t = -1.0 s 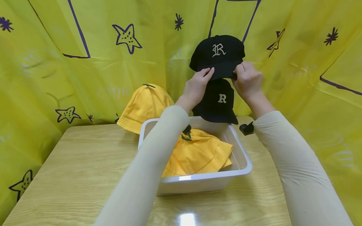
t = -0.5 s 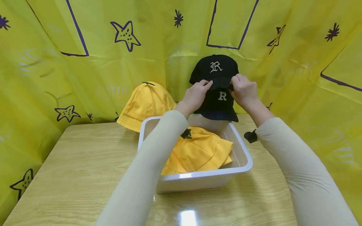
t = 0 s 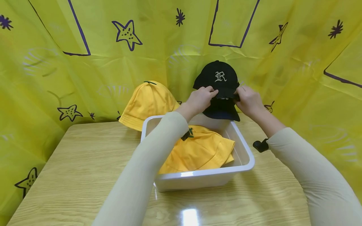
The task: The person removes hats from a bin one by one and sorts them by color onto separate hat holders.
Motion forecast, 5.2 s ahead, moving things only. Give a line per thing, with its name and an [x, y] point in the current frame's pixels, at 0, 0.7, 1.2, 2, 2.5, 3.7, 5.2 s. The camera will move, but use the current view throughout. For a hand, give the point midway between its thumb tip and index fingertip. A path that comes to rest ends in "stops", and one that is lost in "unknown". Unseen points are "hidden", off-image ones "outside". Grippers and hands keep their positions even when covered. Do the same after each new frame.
black baseball cap with gothic R: [218, 79] [217, 92] [216, 92] stops
yellow bucket hat with green sprout: [199, 149] [199, 149] [199, 149] [199, 149] [199, 149] [199, 149] [192, 145]
left hand: [217, 95] [218, 112] [216, 114] [202, 115] [186, 119] [182, 141] [189, 133]
right hand: [239, 96] [240, 113] [240, 114] [237, 121] [232, 140] unknown

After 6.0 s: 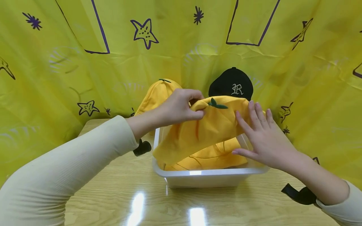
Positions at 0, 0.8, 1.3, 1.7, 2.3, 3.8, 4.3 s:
yellow bucket hat with green sprout: [203, 126] [205, 105] [201, 108] [200, 120] [202, 113] [220, 99] [204, 71]
left hand: [203, 110] [201, 87] [199, 88] [197, 90] [196, 86] [175, 110] [151, 83]
right hand: [238, 132] [235, 116] [239, 115] [240, 115] [230, 127] [267, 89] [265, 74]

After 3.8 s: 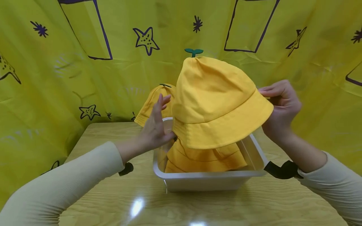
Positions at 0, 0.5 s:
yellow bucket hat with green sprout: [218, 102] [203, 76]
left hand: [175, 113] [152, 87]
right hand: [262, 93] [260, 79]

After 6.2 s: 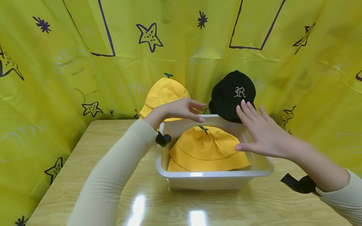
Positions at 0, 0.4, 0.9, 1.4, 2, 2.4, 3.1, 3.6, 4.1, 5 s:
yellow bucket hat with green sprout: [207, 149] [207, 149] [207, 149] [210, 152] [209, 152] [210, 148] [211, 150] [209, 145] [212, 127] [186, 107]
left hand: [207, 114] [207, 127] [204, 135] [203, 139] [201, 137] [209, 132] [207, 135] [206, 128] [204, 107] [182, 84]
right hand: [238, 128] [243, 144] [246, 153] [247, 153] [249, 152] [249, 152] [249, 151] [249, 151] [250, 150] [234, 132]

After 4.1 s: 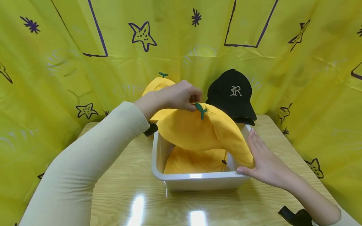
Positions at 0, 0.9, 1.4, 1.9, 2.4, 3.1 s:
yellow bucket hat with green sprout: [204, 129] [180, 109] [185, 112] [188, 109] [201, 101] hidden
left hand: [199, 107] [176, 83] [183, 87] [182, 80] [191, 113] unknown
right hand: [246, 150] [229, 132] [195, 136] [218, 122] [234, 102] unknown

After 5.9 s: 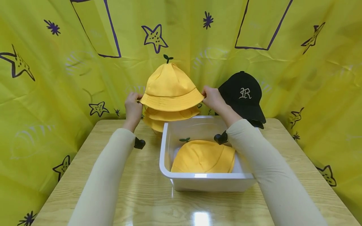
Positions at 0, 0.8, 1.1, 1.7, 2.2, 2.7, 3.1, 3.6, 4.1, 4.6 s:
yellow bucket hat with green sprout: [171, 89] [171, 102] [171, 103] [172, 102] stops
left hand: [145, 99] [150, 117] [151, 118] [147, 117] [148, 121] [164, 109] [189, 103] [211, 118] [215, 130] [207, 139]
right hand: [206, 97] [203, 109] [203, 110] [204, 109] [204, 105] [215, 105] [231, 106] [255, 128] [254, 147] [254, 150]

